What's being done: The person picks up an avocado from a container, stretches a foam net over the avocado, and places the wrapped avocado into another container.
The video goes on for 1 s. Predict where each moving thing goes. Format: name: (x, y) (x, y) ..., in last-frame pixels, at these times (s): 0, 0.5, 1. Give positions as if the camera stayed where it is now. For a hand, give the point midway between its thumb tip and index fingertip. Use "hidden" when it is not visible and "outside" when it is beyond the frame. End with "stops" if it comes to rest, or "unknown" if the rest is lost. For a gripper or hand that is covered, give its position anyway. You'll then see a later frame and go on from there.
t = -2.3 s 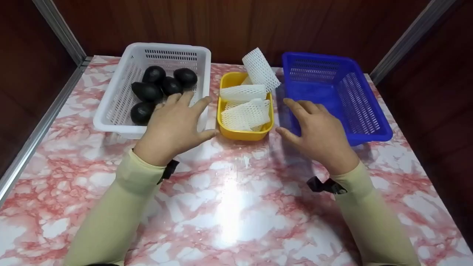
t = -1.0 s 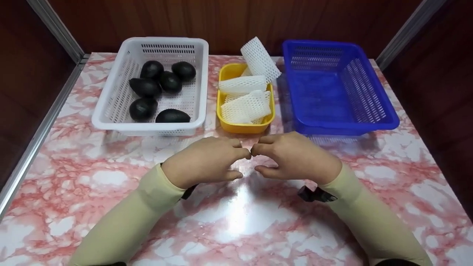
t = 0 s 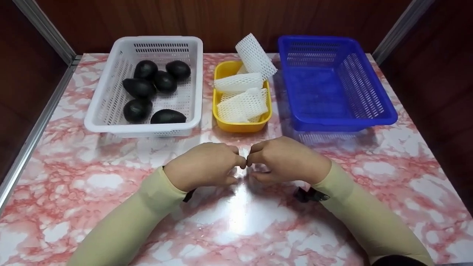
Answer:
left hand: (242, 173) (227, 126) (196, 68)

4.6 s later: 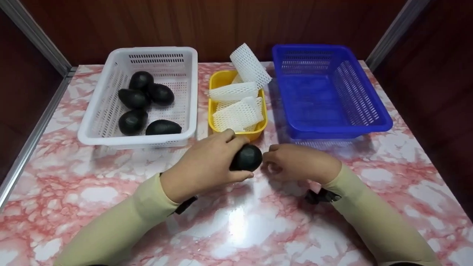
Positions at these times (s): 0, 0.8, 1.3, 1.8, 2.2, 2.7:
dark avocado: (246, 158) (253, 171) (254, 172) (248, 176) (248, 177) (247, 180)
left hand: (254, 158) (259, 171) (260, 172) (253, 149) (247, 111) (249, 60)
right hand: (272, 172) (277, 169) (278, 168) (265, 165) (250, 176) (249, 179)

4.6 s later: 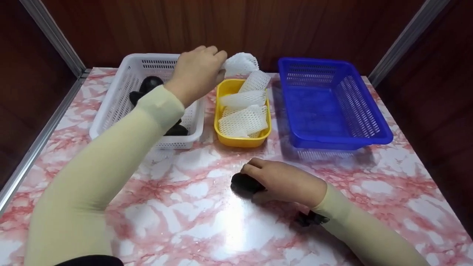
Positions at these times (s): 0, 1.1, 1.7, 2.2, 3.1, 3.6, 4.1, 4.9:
white foam net sleeve: (239, 65) (227, 152) (210, 181) (218, 175) (215, 177) (215, 178) (224, 182) (225, 181)
left hand: (228, 67) (217, 155) (200, 187) (221, 176) (212, 175) (214, 175) (230, 180) (232, 178)

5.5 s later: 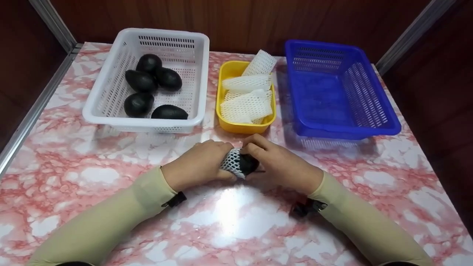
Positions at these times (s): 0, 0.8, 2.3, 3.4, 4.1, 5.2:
dark avocado: (242, 163) (243, 160) (239, 164) (241, 165) (237, 168) (276, 117)
white foam net sleeve: (232, 163) (237, 160) (240, 163) (243, 165) (234, 168) (275, 116)
left hand: (237, 167) (238, 166) (234, 163) (240, 167) (224, 172) (225, 171)
right hand: (248, 165) (253, 159) (264, 154) (264, 148) (240, 171) (279, 109)

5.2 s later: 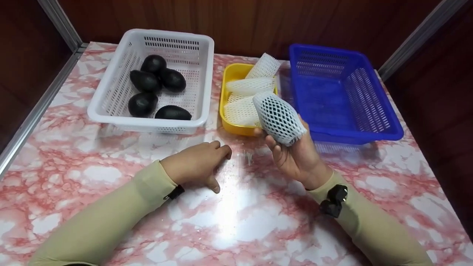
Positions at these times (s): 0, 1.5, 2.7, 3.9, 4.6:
dark avocado: (280, 120) (272, 123) (309, 72) (310, 81) (311, 81)
white foam net sleeve: (279, 118) (268, 122) (308, 72) (309, 82) (311, 81)
right hand: (283, 111) (282, 124) (315, 68) (319, 63) (277, 96)

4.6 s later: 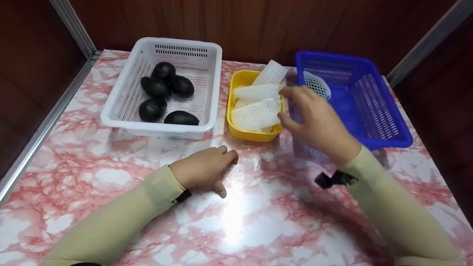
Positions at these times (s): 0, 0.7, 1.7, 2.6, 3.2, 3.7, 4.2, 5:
dark avocado: (181, 86) (181, 86) (181, 86) (181, 86) (187, 88) (187, 87) (190, 82) (226, 100)
left hand: (234, 178) (234, 179) (235, 178) (201, 80) (196, 91) (193, 94) (196, 89) (236, 102)
right hand: (283, 102) (259, 179) (261, 183) stops

